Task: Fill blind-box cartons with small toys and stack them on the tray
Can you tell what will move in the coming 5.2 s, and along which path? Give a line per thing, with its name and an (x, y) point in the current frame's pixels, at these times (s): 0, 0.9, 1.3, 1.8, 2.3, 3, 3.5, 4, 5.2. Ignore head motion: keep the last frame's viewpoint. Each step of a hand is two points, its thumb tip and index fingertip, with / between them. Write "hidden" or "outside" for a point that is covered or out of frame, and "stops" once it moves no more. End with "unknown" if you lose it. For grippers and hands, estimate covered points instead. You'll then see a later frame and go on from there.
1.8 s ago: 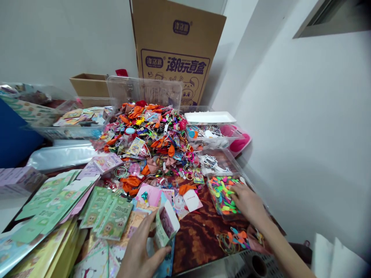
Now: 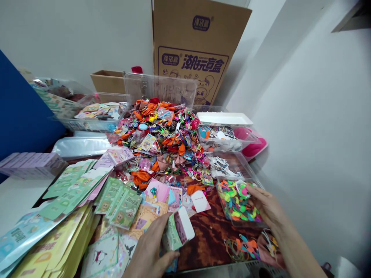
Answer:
green blind-box carton: (177, 230) (161, 225) (153, 229) (157, 243) (158, 246) (148, 248) (126, 236) (106, 224) (106, 224)
small neon plastic toy: (243, 189) (168, 211) hidden hidden hidden hidden hidden hidden hidden
left hand: (168, 250)/(171, 214) (160, 238)/(161, 208) (170, 235)/(160, 207) (165, 244)/(162, 211) (161, 241)/(158, 212) (159, 243)/(161, 214) (127, 219)/(137, 196) (120, 208)/(107, 192) (88, 191)/(72, 181)
right hand: (244, 187)/(245, 190) (173, 212)/(167, 209) (176, 225)/(173, 215) (179, 217)/(179, 221) (174, 226)/(170, 227) (172, 228)/(166, 226) (160, 220)/(155, 214) unknown

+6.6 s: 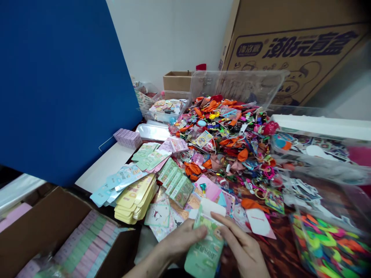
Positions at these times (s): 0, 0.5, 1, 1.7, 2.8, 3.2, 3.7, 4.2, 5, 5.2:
green blind-box carton: (206, 243) (212, 247) (208, 255) (208, 257) (194, 218) (193, 215) (196, 219) stops
teal bell trinket: (203, 188) (203, 188) (203, 188) (203, 188) (203, 188) (203, 188) (204, 184) (221, 188) hidden hidden
mint green loop trinket: hidden hidden hidden hidden (189, 152) (218, 170) (219, 181) (219, 194) hidden hidden
left hand: (205, 226)/(216, 235) (210, 244)/(212, 220) (211, 245)/(203, 222) (210, 248)/(209, 220) (198, 246)/(192, 201) (195, 242)/(190, 201) (197, 246)/(192, 203) stops
right hand: (220, 226)/(210, 214) (224, 226)/(226, 228) (219, 232)/(214, 233) (218, 238)/(211, 232) (187, 158)/(185, 160) (214, 165)/(221, 173) (205, 189)/(206, 184) (221, 192)/(217, 185) (219, 185)/(221, 188) (210, 188)/(212, 186)

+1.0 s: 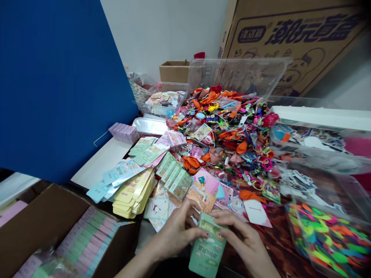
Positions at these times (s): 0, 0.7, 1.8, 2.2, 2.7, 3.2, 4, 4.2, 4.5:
green blind-box carton: (208, 246) (207, 248) (194, 211) (192, 208) (195, 211) stops
teal bell trinket: (202, 181) (202, 181) (202, 181) (202, 181) (203, 177) (220, 181) hidden hidden hidden
mint green loop trinket: hidden hidden (187, 146) (217, 163) (218, 174) (219, 187) hidden hidden hidden
left hand: (210, 236)/(202, 215) (210, 239)/(208, 213) (197, 237)/(191, 194) (194, 234)/(189, 194) (197, 237)/(191, 197) (196, 238)/(189, 197) (198, 235)/(190, 197) (197, 236)/(191, 197) (200, 239)/(192, 197)
right hand: (218, 224)/(213, 225) (217, 230)/(210, 224) (185, 152)/(184, 154) (213, 159)/(220, 166) (204, 183)/(204, 177) (220, 185)/(216, 178) (218, 178)/(219, 181) (209, 181)/(210, 179) (205, 181)/(208, 178)

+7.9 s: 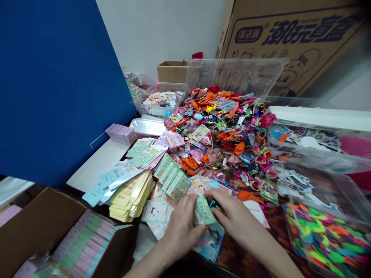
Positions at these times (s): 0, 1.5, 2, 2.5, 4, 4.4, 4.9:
green blind-box carton: (203, 212) (214, 217) (218, 225) (226, 228) (226, 215) (234, 239) (229, 244)
pink card: hidden (220, 215) (224, 223) (233, 226) hidden hidden hidden
small neon yellow plastic toy: hidden hidden (337, 227) outside hidden hidden hidden
small white sticker: hidden (356, 209) outside hidden hidden hidden hidden
left hand: (201, 225)/(202, 198) (207, 227)/(207, 201) (208, 235)/(209, 205) (215, 239)/(219, 208) (225, 233)/(218, 202) (223, 236)/(231, 214) (218, 238)/(221, 214)
right hand: (216, 206)/(204, 200) (363, 208)/(356, 213) (334, 227)/(331, 235) outside (240, 219)/(245, 208) (246, 226)/(243, 231) (238, 224)/(236, 229)

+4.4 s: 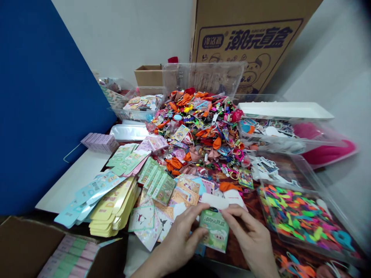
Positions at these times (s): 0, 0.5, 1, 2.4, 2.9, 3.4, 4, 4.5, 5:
green blind-box carton: (165, 188) (165, 188) (165, 188) (166, 187) (167, 187) (179, 189) (181, 200) (200, 191) (183, 188)
green blind-box carton: (214, 229) (210, 234) (208, 237) (170, 192) (171, 191) (185, 193) (187, 207) (206, 195) (191, 190)
row of green cartons: (151, 176) (151, 176) (151, 176) (156, 174) (158, 176) (163, 178) (169, 185) (181, 186) (162, 185)
left hand: (204, 228)/(209, 206) (201, 231)/(202, 208) (198, 231)/(202, 205) (156, 171)/(148, 168) (158, 173)/(151, 166) (156, 182)/(152, 170) (156, 185)/(159, 177) (170, 185)/(173, 172) (152, 187)/(153, 168)
right hand: (222, 214)/(221, 219) (216, 214)/(215, 219) (215, 222)/(210, 222) (173, 194)/(168, 173) (175, 195)/(168, 175) (192, 195)/(178, 178) (182, 211)/(197, 185) (196, 186)/(206, 167) (180, 178)/(183, 161)

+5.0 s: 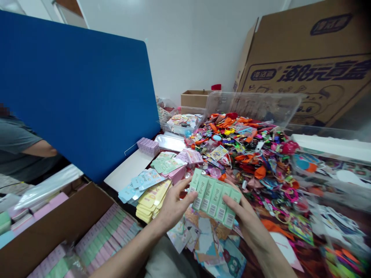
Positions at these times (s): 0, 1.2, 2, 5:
green blind-box carton: (223, 203) (143, 156) (144, 153) (146, 153)
green blind-box carton: (232, 207) (147, 156) stops
row of green cartons: (204, 192) (135, 154) (136, 150) (138, 150)
left hand: (197, 191)/(197, 176) (135, 159)/(133, 157) (140, 161)/(139, 158) (177, 137)/(175, 136)
right hand: (224, 192)/(223, 179) (148, 159)/(150, 145) (149, 160)/(145, 153) (164, 249)/(156, 254)

